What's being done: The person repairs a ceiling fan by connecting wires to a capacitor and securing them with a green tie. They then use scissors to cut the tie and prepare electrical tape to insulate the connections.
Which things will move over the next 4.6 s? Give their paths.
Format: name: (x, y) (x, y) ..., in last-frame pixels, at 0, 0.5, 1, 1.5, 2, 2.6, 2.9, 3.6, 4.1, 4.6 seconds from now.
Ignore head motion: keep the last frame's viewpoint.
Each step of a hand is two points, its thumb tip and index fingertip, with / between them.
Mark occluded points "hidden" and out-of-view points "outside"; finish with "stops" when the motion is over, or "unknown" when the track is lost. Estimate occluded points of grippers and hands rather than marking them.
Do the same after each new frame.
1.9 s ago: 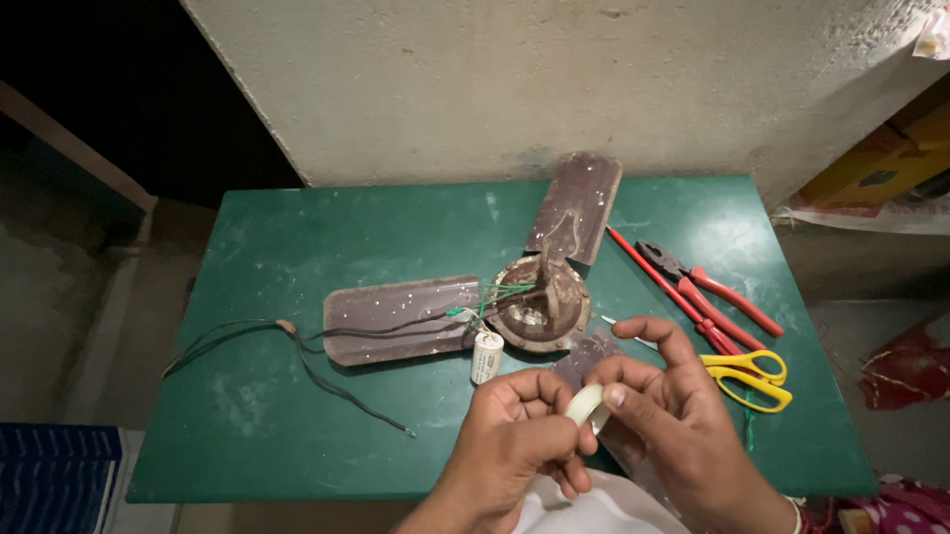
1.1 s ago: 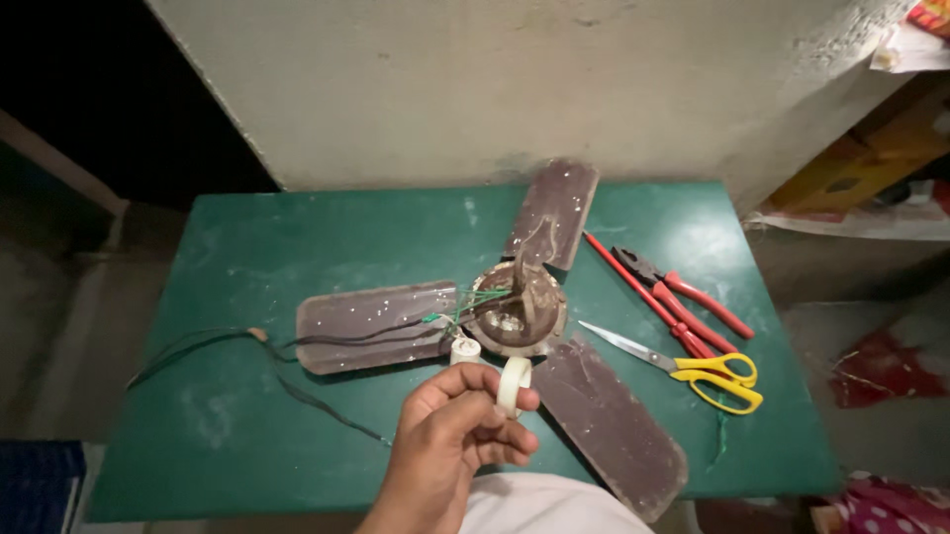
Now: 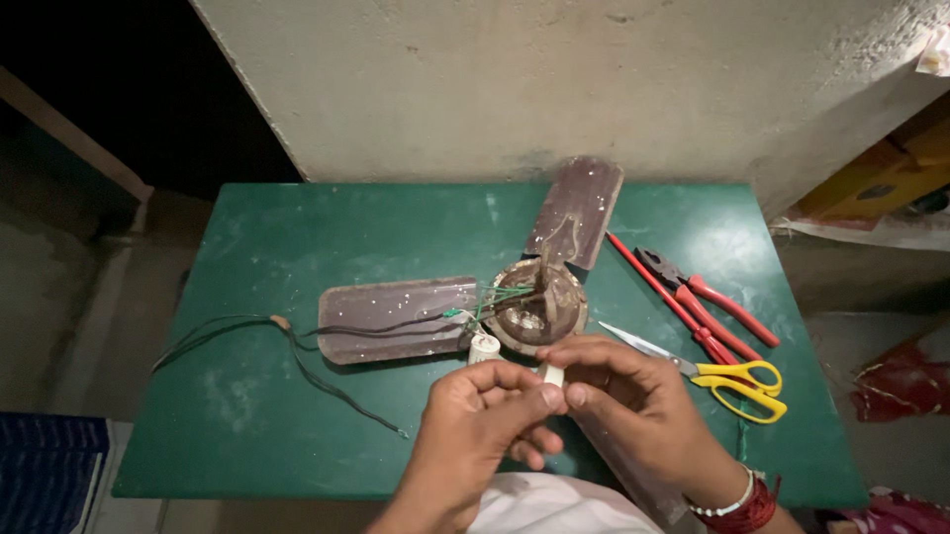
roll of whitish tape: (554, 380) (566, 390) (572, 394) (570, 426) (541, 423) (480, 421) (479, 415) (481, 415) (445, 416) (425, 422)
left hand: (547, 395)/(546, 393) (563, 412)/(563, 401) (567, 421)/(568, 383) (573, 464)/(560, 435) (527, 447)/(516, 440) (465, 447)/(447, 425) (473, 453)/(451, 417) (463, 448)/(462, 400) (445, 459)/(445, 398) (417, 367)/(439, 379)
right hand: (575, 395)/(555, 363) (583, 385)/(569, 374) (595, 379)/(580, 366) (591, 413)/(582, 403) (577, 422)/(568, 405) (518, 414)/(511, 398) (508, 407)/(500, 392) (506, 402)/(501, 381) (481, 454)/(527, 408) (455, 444)/(511, 401)

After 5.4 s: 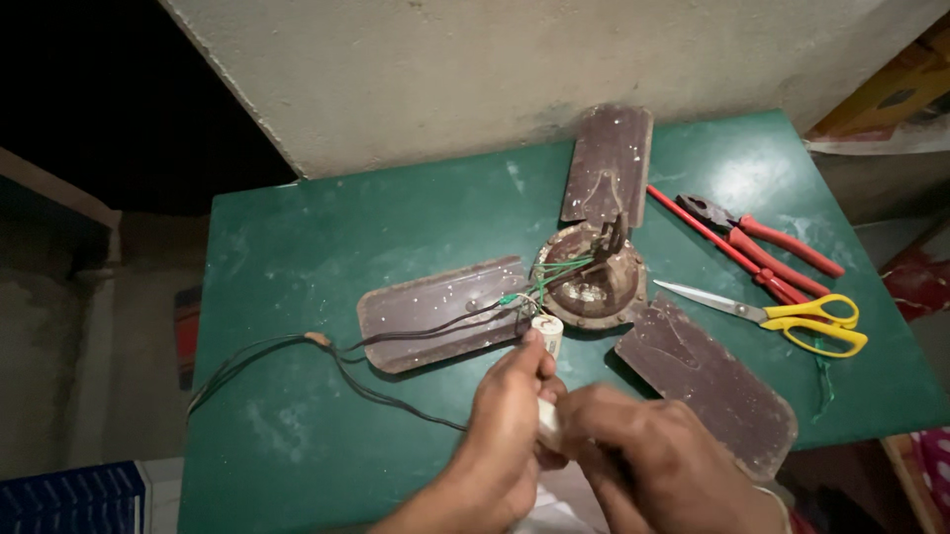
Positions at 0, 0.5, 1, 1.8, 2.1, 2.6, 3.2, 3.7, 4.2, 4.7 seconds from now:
roll of whitish tape: (548, 424) (557, 431) (571, 418) (577, 426) (571, 422) (555, 412) (568, 411) (586, 419) stops
left hand: (529, 332)/(546, 368) (542, 324)/(550, 357) (560, 322)/(569, 348) (575, 328)/(577, 359) (576, 328)/(569, 361) (557, 323)/(553, 364) (541, 325)/(551, 347) (561, 344)/(564, 371) (561, 349)/(565, 374) (561, 357)/(567, 380)
right hand: (578, 452)/(587, 420) (574, 446)/(542, 428) (587, 438)/(557, 441) (590, 439)/(563, 448) (589, 440)/(562, 446) (586, 435)/(548, 433) (610, 406)/(577, 409) (621, 400)/(592, 424) (621, 403)/(590, 425) (629, 404)/(598, 430)

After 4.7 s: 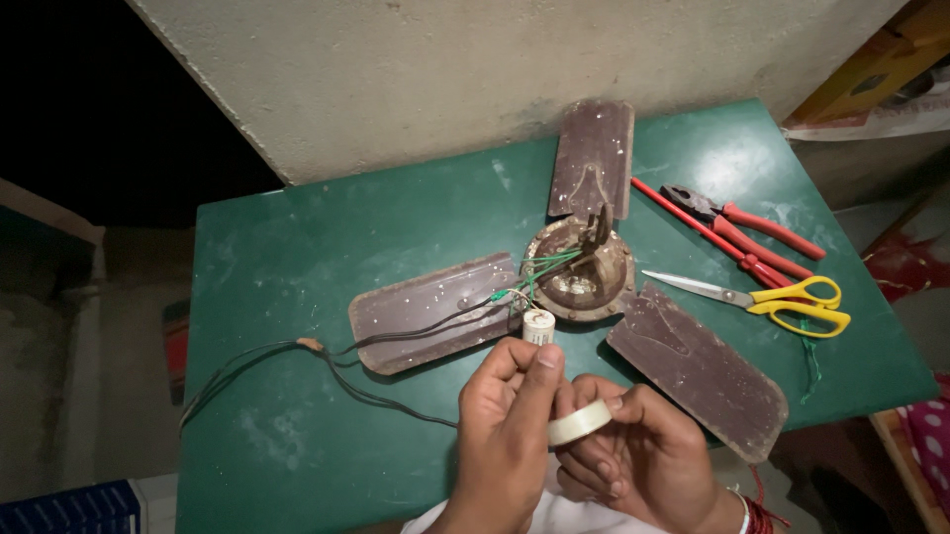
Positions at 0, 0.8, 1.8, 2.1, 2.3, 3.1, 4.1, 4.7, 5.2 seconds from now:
roll of whitish tape: (577, 423) (590, 422) (617, 447) (623, 449) (596, 444) (586, 432) (587, 429) (583, 422) (588, 414)
left hand: (549, 355)/(556, 378) (579, 431)/(574, 434) (594, 470)/(613, 452) (598, 475)/(617, 457) (571, 449)/(583, 448) (568, 436)/(567, 436) (568, 430)/(556, 431) (565, 425)/(556, 425) (573, 430)/(560, 421)
right hand: (618, 399)/(589, 426) (618, 408)/(592, 434) (649, 410)/(618, 443) (650, 409)/(613, 441) (627, 418)/(598, 436) (608, 407)/(588, 426) (609, 403)/(590, 419) (606, 400)/(587, 417) (611, 394)/(590, 418)

